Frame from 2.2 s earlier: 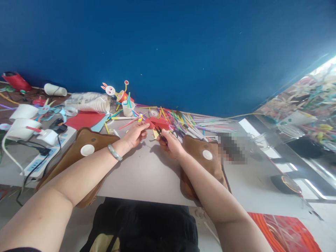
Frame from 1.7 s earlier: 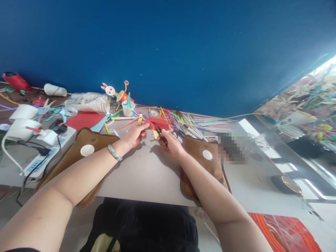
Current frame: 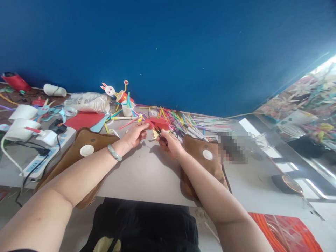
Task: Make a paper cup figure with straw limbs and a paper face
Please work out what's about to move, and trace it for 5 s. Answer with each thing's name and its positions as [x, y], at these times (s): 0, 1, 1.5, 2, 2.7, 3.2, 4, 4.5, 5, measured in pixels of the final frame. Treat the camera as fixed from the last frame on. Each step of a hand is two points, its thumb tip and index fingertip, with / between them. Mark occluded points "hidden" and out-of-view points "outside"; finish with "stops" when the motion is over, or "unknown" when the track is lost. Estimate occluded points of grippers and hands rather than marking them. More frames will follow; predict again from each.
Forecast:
small red paper piece: [151, 124] [150, 128] [151, 129] [151, 130] [152, 131] [152, 133] [152, 134] [156, 136] [157, 138]
left hand: [152, 124]/[149, 126] [157, 131]/[153, 130] [156, 131]/[154, 135] [156, 133]/[154, 136] [157, 135]/[155, 138] [158, 138]/[156, 139] [159, 139]/[156, 142] [157, 134]/[156, 140] [159, 136]/[156, 142]

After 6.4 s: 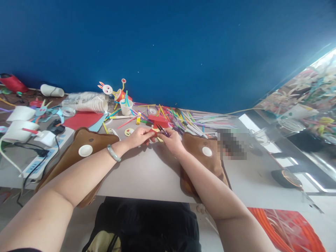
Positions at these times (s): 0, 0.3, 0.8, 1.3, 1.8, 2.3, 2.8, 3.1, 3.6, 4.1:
small black scissors: [163, 131] [162, 133] [162, 132] [162, 131] [162, 131] [162, 131] [159, 134] [158, 136] [158, 136] [161, 132]
left hand: [157, 133]/[155, 139] [155, 134]/[154, 136] [157, 139]/[155, 141] [157, 137]/[155, 140] [158, 137]/[154, 140] [158, 137]/[154, 138] [155, 130]/[151, 132] stops
right hand: [156, 132]/[158, 135] [158, 136]/[159, 138] [157, 135]/[159, 138] [157, 134]/[158, 137] [156, 135]/[159, 137] [155, 134]/[160, 138] [160, 126]/[159, 137] [159, 127]/[158, 138] [159, 127]/[157, 138] [155, 132]/[156, 135]

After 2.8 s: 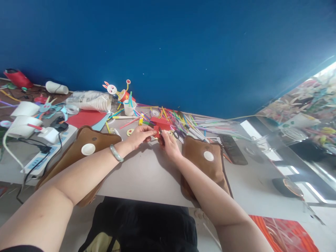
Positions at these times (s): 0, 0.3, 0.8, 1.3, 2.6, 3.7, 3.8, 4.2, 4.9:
right hand: [163, 128]/[161, 139] [162, 129]/[160, 140] [162, 129]/[159, 140] [157, 134]/[158, 137] [161, 136]/[157, 135] [161, 141]/[155, 138] [161, 142]/[154, 138] [162, 136]/[157, 136] [155, 137]/[155, 142]

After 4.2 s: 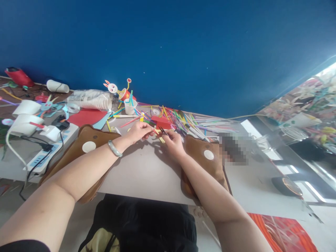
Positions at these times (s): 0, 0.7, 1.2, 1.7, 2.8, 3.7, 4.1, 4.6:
right hand: [162, 135]/[158, 135] [155, 135]/[155, 141] [155, 136]/[154, 139] [155, 139]/[158, 137] [160, 137]/[161, 138] [157, 136]/[159, 136] stops

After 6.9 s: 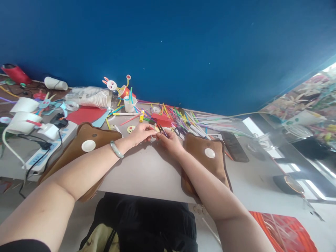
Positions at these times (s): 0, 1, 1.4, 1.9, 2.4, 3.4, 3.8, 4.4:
left hand: [156, 132]/[155, 134] [160, 128]/[157, 133] [151, 120]/[151, 123] [160, 129]/[160, 130] [157, 129]/[157, 132] [157, 129]/[155, 133] [157, 130]/[155, 134] [161, 130]/[157, 132]

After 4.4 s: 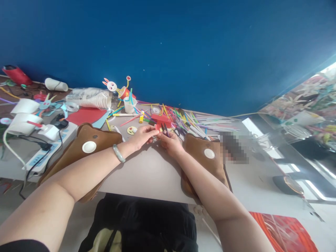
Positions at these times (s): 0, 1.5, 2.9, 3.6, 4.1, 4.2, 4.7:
small black scissors: [165, 130] [159, 135] stops

